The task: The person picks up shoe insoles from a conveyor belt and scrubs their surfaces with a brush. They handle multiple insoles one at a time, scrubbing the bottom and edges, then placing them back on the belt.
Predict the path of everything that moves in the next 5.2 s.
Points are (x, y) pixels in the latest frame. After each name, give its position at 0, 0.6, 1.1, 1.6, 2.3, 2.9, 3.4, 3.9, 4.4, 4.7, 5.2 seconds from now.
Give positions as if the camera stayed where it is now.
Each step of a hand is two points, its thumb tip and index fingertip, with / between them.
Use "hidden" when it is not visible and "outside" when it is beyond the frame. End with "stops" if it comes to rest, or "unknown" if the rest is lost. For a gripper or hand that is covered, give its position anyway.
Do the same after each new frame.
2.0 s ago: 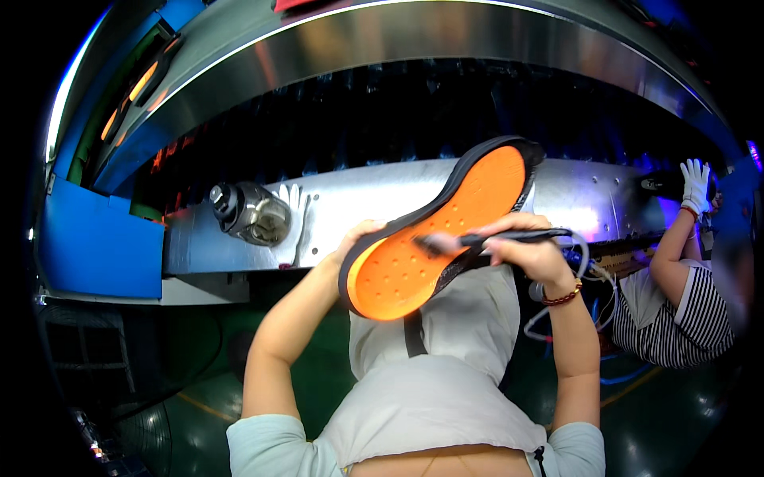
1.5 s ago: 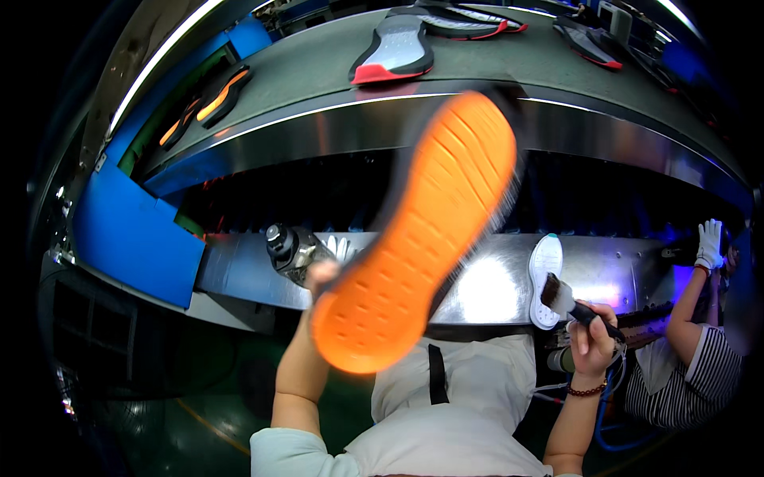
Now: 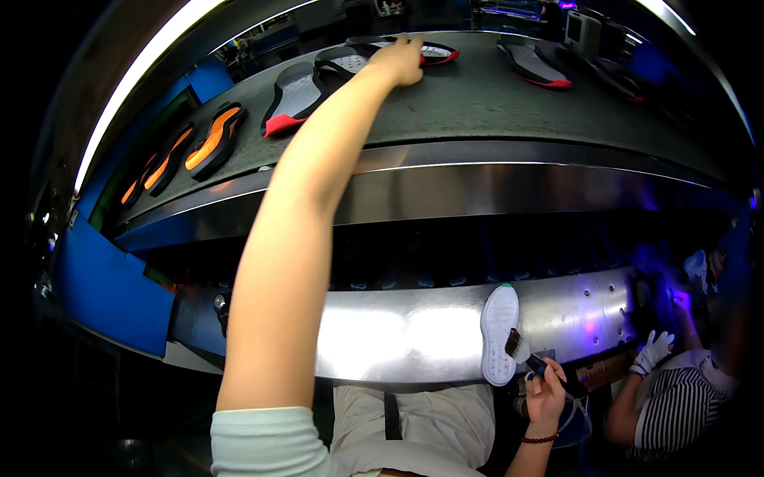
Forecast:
black-handled brush with tube: (537, 364) (525, 359) (524, 358) (534, 355) (545, 338) (534, 358) (528, 367) (522, 375) (520, 375) (529, 372) (528, 361)
gray sole with red tip: (341, 63) (341, 63) (390, 49) (416, 51) (536, 74) stops
gray sole with red tip: (415, 51) (400, 50) (441, 56) (477, 62) (585, 74) (596, 99) stops
left hand: (415, 71)/(415, 37) (413, 63)/(413, 61) (413, 76)/(434, 73) (452, 79)/(467, 77) (644, 145)/(646, 126) (422, 389)/(426, 397) (413, 372)/(419, 380) (408, 386)/(424, 391) (383, 390)/(400, 395) (372, 389)/(391, 394) (246, 292)/(244, 280)
right hand: (548, 369)/(546, 361) (537, 365)/(537, 357) (535, 364)/(534, 356) (542, 360)/(542, 358) (560, 344)/(557, 333) (549, 364)/(546, 353) (540, 373)/(541, 362) (534, 381)/(533, 373) (531, 380)/(531, 372) (539, 378)/(539, 368) (542, 366)/(541, 357)

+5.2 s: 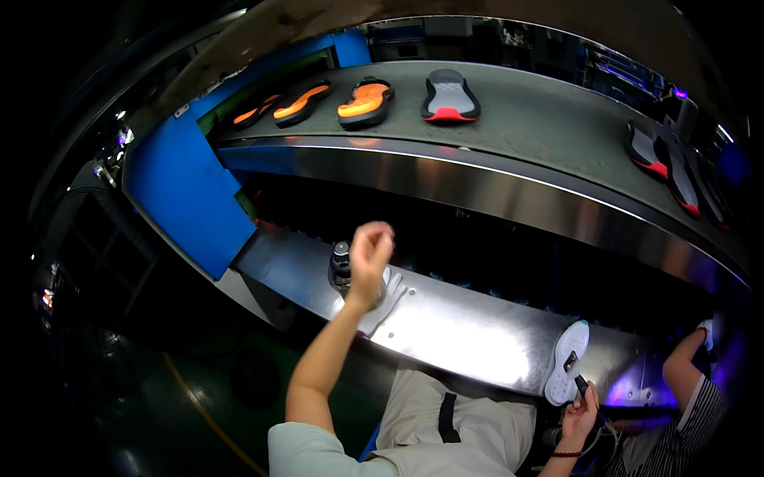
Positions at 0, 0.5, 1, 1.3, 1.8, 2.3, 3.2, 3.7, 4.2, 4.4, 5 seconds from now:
black-handled brush with tube: (580, 383) (585, 381) (582, 381) (580, 379) (587, 370) (572, 358) (582, 388) (593, 411) (609, 401) (605, 404) (554, 384)
orange and black sole: (365, 103) (369, 97) (482, 98) (538, 110) (560, 124) (550, 131) stops
orange and black sole: (301, 103) (301, 103) (301, 103) (301, 103) (301, 103) (299, 103) (480, 100) (478, 114) stops
gray sole with red tip: (450, 97) (450, 97) (529, 111) (596, 140) (610, 146) (610, 146) (610, 146) (620, 150) (614, 257) (560, 365) (498, 373)
left hand: (387, 242)/(387, 232) (385, 115)/(332, 102) (491, 123)/(445, 95) (547, 137)/(502, 103) (541, 127)/(498, 94) (303, 116)/(258, 113) (496, 120)/(449, 96) (643, 185)/(636, 179) (580, 318)/(595, 279) (504, 400)/(544, 360) (475, 324)/(517, 339)
right hand: (591, 389)/(590, 382) (596, 387)/(595, 380) (591, 388)/(590, 381) (589, 384)/(588, 377) (599, 373)/(598, 365) (581, 360)/(582, 357) (590, 397)/(591, 389) (599, 419)/(601, 411) (616, 410)/(617, 400) (608, 413)/(612, 403) (559, 390)/(562, 378)

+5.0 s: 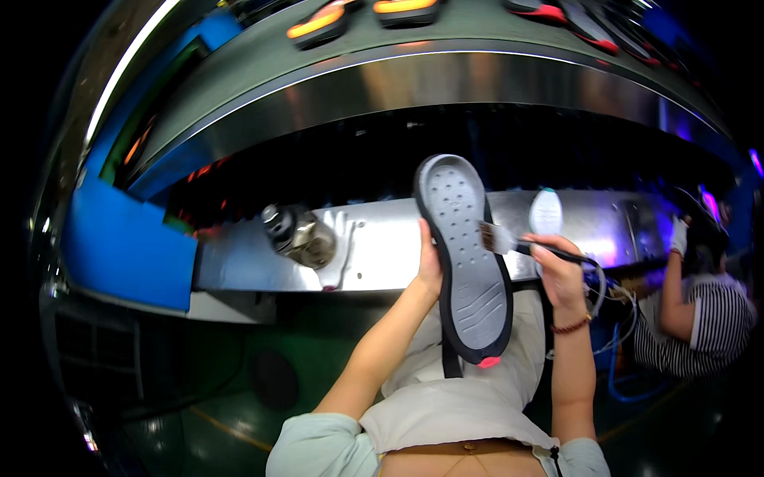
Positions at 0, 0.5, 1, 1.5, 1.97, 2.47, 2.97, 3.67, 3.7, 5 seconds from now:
black-handled brush with tube: (528, 247) (507, 213) (521, 239) (511, 260) (513, 288) (525, 266) (530, 279) (555, 315) (555, 299) (522, 327)
gray sole with red tip: (466, 259) (487, 274) (471, 267) (478, 264) (474, 255) (475, 229) (441, 203) (429, 184) (429, 181) (522, 180)
left hand: (417, 219)/(470, 218) (447, 230)/(493, 234) (418, 220)/(475, 215) (419, 219)/(468, 210) (410, 219)/(460, 204) (403, 208)/(455, 183) (359, 194)/(426, 152) (338, 160)/(404, 129) (338, 155)/(406, 125) (424, 197)/(468, 188)
right hand: (537, 251)/(534, 238) (502, 216)/(501, 206) (528, 247)/(526, 232) (512, 274)/(509, 255) (517, 285)/(514, 270) (531, 276)/(529, 260) (536, 303)/(537, 289) (555, 323)/(556, 307) (566, 315)/(568, 298) (529, 339)/(528, 320)

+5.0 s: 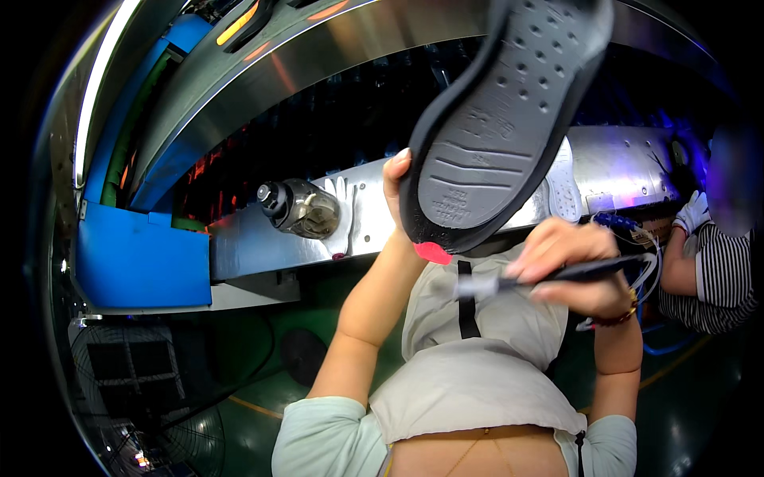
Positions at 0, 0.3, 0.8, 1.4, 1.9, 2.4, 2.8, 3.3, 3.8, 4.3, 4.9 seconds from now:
black-handled brush with tube: (519, 281) (534, 263) (563, 272) (533, 212) (509, 207) (505, 211) (505, 273) (512, 281) (531, 261) (507, 286) (529, 284)
gray sole with red tip: (504, 119) (535, 198) (510, 222) (489, 211) (495, 213) (493, 220) (458, 183) (425, 160) (436, 146) (518, 199) (494, 257)
left hand: (400, 152)/(444, 136) (462, 164)/(502, 176) (444, 188)/(479, 201) (438, 177)/(495, 181) (451, 184)/(501, 191) (431, 187)/(495, 183) (393, 175)/(454, 149) (347, 165)/(426, 111) (355, 161)/(420, 114) (455, 188)/(483, 191) (483, 219)/(489, 230)
right hand: (529, 294)/(525, 274) (547, 282)/(540, 270) (567, 282)/(559, 271) (541, 221)/(538, 204) (504, 208)/(504, 200) (507, 216)/(505, 201) (512, 273)/(509, 257) (522, 293)/(517, 282) (545, 278)/(546, 258) (522, 303)/(514, 292) (551, 299)/(539, 292)

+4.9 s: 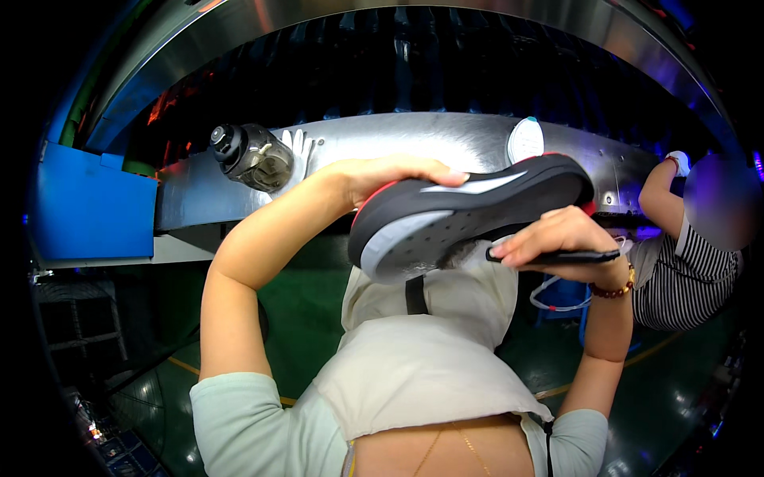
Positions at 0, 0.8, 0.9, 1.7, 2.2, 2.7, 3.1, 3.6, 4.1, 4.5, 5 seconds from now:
black-handled brush with tube: (507, 254) (524, 222) (518, 196) (553, 167) (544, 194) (564, 207) (576, 183) (517, 161) (490, 160) (524, 127) (504, 216)
gray sole with red tip: (472, 218) (463, 192) (468, 182) (113, 52) (116, 58) stops
gray sole with red tip: outside outside outside outside outside outside (390, 86) (450, 176) (460, 172) (464, 194) (438, 160)
left hand: (464, 173)/(465, 191) (416, 161)/(435, 175) (420, 163)/(449, 177) (104, 104)/(117, 60) outside outside (339, 141)/(373, 111) (409, 122)/(468, 138) (414, 128)/(469, 139) (406, 131)/(476, 129) (382, 108)/(448, 100)
right hand: (530, 274)/(518, 264) (540, 241)/(536, 219) (529, 201)/(525, 183) (565, 174)/(560, 160) (555, 199)/(555, 190) (570, 214)/(572, 204) (583, 193)/(587, 179) (524, 169)/(520, 154) (484, 161)/(484, 151) (523, 143)/(519, 130) (513, 232)/(509, 209)

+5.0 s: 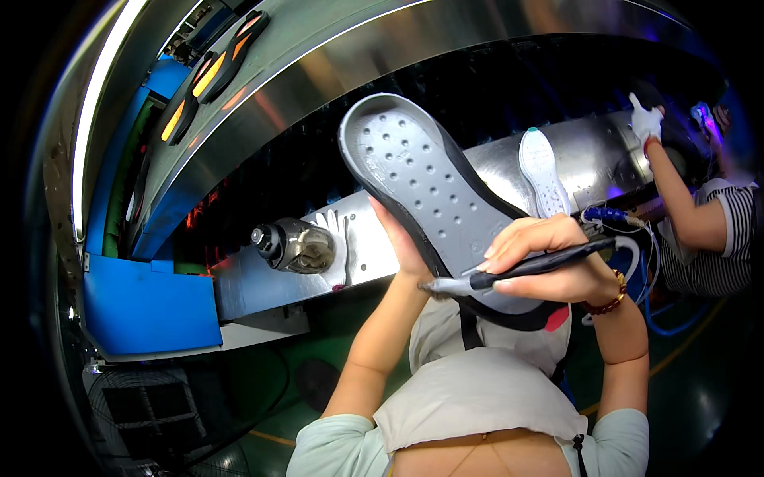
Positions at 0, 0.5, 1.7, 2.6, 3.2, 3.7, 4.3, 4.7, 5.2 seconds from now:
black-handled brush with tube: (492, 278) (506, 269) (495, 282) (486, 242) (494, 282) (525, 273) (550, 248) (529, 213) (506, 140)
gray sole with red tip: (449, 212) (427, 190) (461, 148) (457, 130) (464, 133) (518, 232) (496, 233) (456, 183) (487, 214)
left hand: (372, 197)/(432, 163) (346, 182)/(401, 144) (373, 214)/(418, 181) (370, 198)/(413, 161) (367, 182)/(406, 151) (453, 205)/(477, 214) (407, 222)/(438, 220) (403, 189)/(469, 173) (442, 203)/(503, 197)
right hand: (505, 289)/(495, 271) (519, 287)/(513, 274) (513, 302)/(512, 284) (491, 259)/(491, 236) (506, 298)/(497, 281) (543, 291)/(532, 284) (559, 266)/(549, 255) (545, 228)/(540, 203) (506, 144)/(503, 134)

